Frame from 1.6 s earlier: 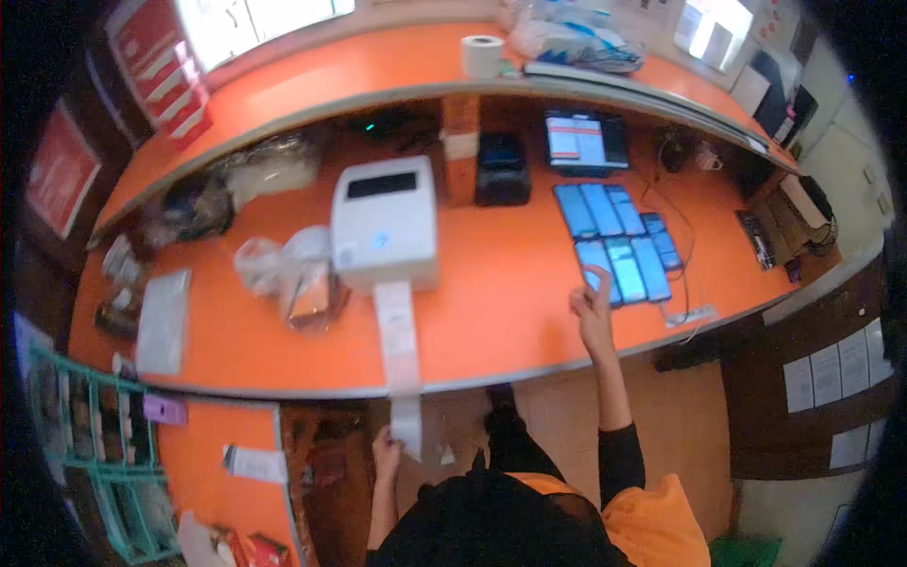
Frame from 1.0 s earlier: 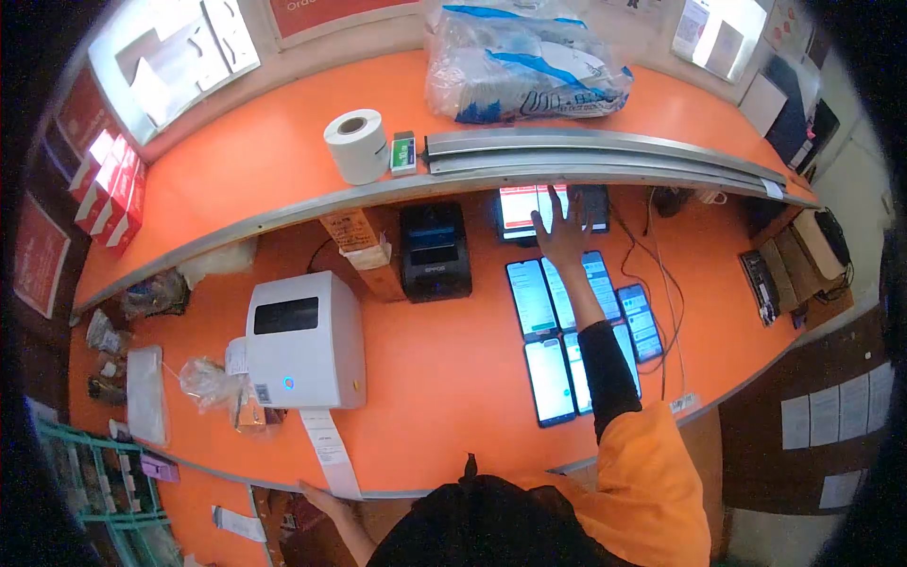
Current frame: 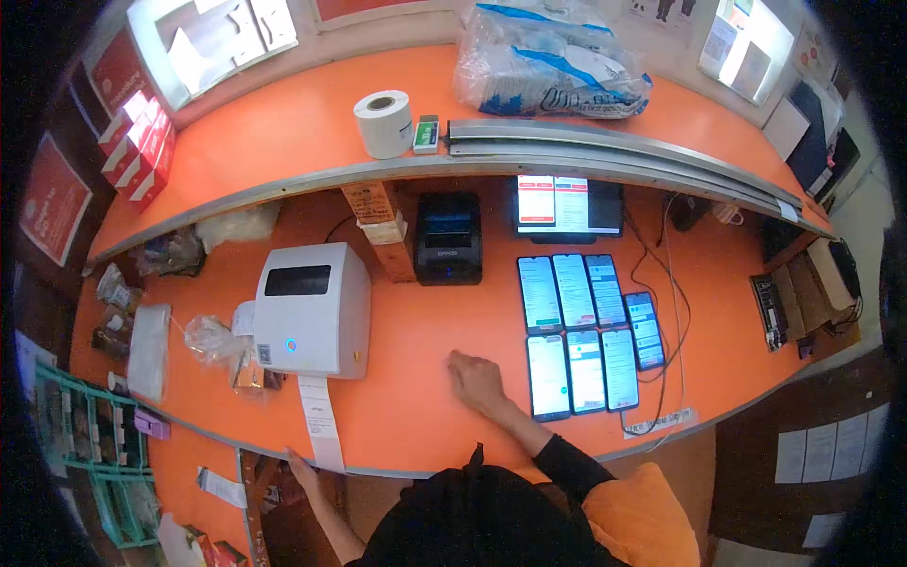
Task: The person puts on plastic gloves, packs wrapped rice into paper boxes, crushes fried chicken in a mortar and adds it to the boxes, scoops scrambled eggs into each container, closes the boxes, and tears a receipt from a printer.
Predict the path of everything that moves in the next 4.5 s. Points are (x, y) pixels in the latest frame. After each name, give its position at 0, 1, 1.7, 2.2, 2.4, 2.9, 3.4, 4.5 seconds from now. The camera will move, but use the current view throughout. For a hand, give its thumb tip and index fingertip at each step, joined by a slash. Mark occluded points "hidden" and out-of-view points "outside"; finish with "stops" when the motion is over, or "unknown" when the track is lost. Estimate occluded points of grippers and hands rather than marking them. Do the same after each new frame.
long white label strip: (320, 422) (320, 422) (320, 422) (320, 422) (320, 422) (320, 422) (315, 430) (313, 449)
left hand: (286, 450)/(291, 441) (287, 448)/(294, 439) (285, 446)/(292, 439) (291, 448)/(299, 440) (288, 449)/(295, 441) (294, 446)/(291, 449) (318, 427)/(317, 404) (309, 413)/(301, 394)
right hand: (454, 362)/(459, 359) (441, 363)/(451, 367) (440, 364)/(452, 368) (450, 357)/(456, 350) (444, 358)/(449, 355) (438, 361)/(444, 358) (319, 419)/(316, 400) (286, 416)/(259, 401)

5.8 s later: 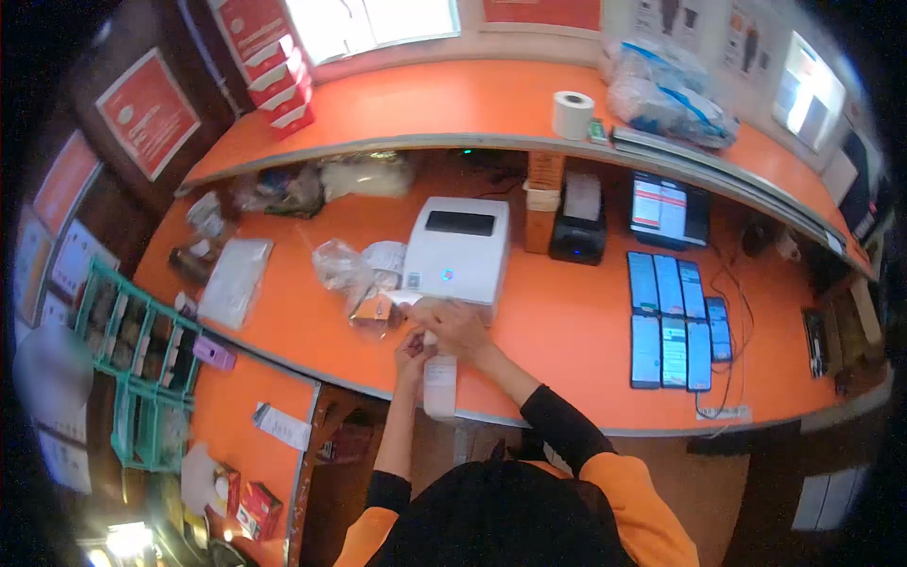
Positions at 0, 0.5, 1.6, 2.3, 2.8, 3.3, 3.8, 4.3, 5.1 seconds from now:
closed red meal box: (258, 510) (258, 510) (258, 510) (256, 502) (254, 515) (244, 513) (233, 490) (207, 423) (206, 431)
long white label strip: (439, 376) (439, 381) (425, 387) stops
small white sticker label: (402, 298) hidden (247, 463) (234, 475) (203, 491) (192, 468) (192, 425) (197, 410) (222, 497)
small white sticker label: hidden (428, 331) (279, 498) (265, 516) (231, 512) (226, 512) (228, 488) (208, 418) (207, 421)
left hand: (436, 347)/(427, 326) (438, 344)/(429, 323) (284, 519)/(283, 502) (266, 521)/(244, 501) (246, 516)/(231, 498) (239, 529)/(232, 506) (243, 503)/(217, 486) (215, 430)/(200, 425) (226, 499)/(223, 500)
right hand: (430, 327)/(405, 308) (430, 321)/(421, 296) (270, 497)/(253, 456) (259, 510)/(243, 472) (232, 513)/(207, 487) (223, 514)/(203, 475) (207, 465)/(201, 422) (201, 408)/(198, 399) (226, 493)/(219, 490)

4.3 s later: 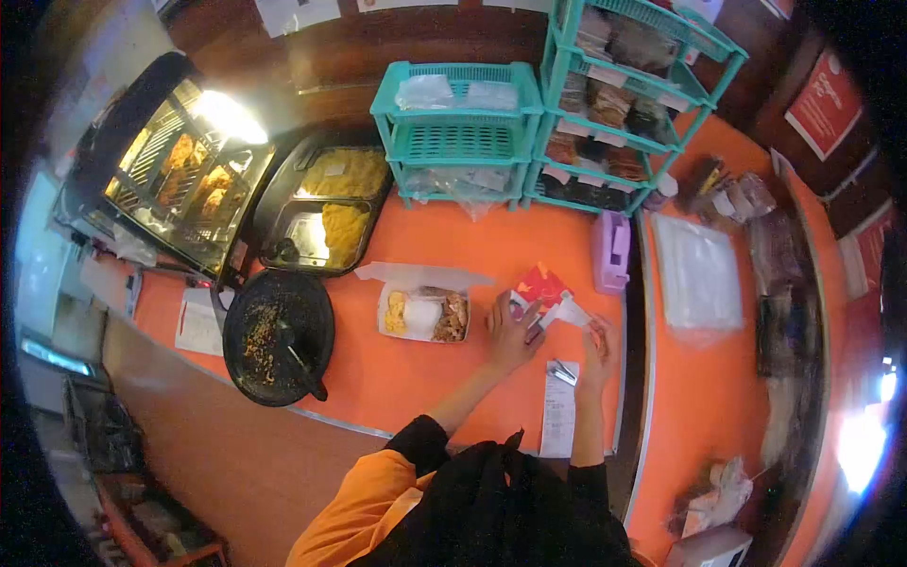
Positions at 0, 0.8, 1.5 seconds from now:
open paper box with rice, egg and chicken: (424, 312) (423, 310) (419, 343)
small white sticker label: (572, 313) (419, 337) hidden
left hand: (537, 331)/(536, 300) (417, 340)/(412, 333) (424, 415)/(418, 376)
right hand: (581, 329)/(592, 318) (434, 355)/(431, 336) (424, 378)/(424, 336)

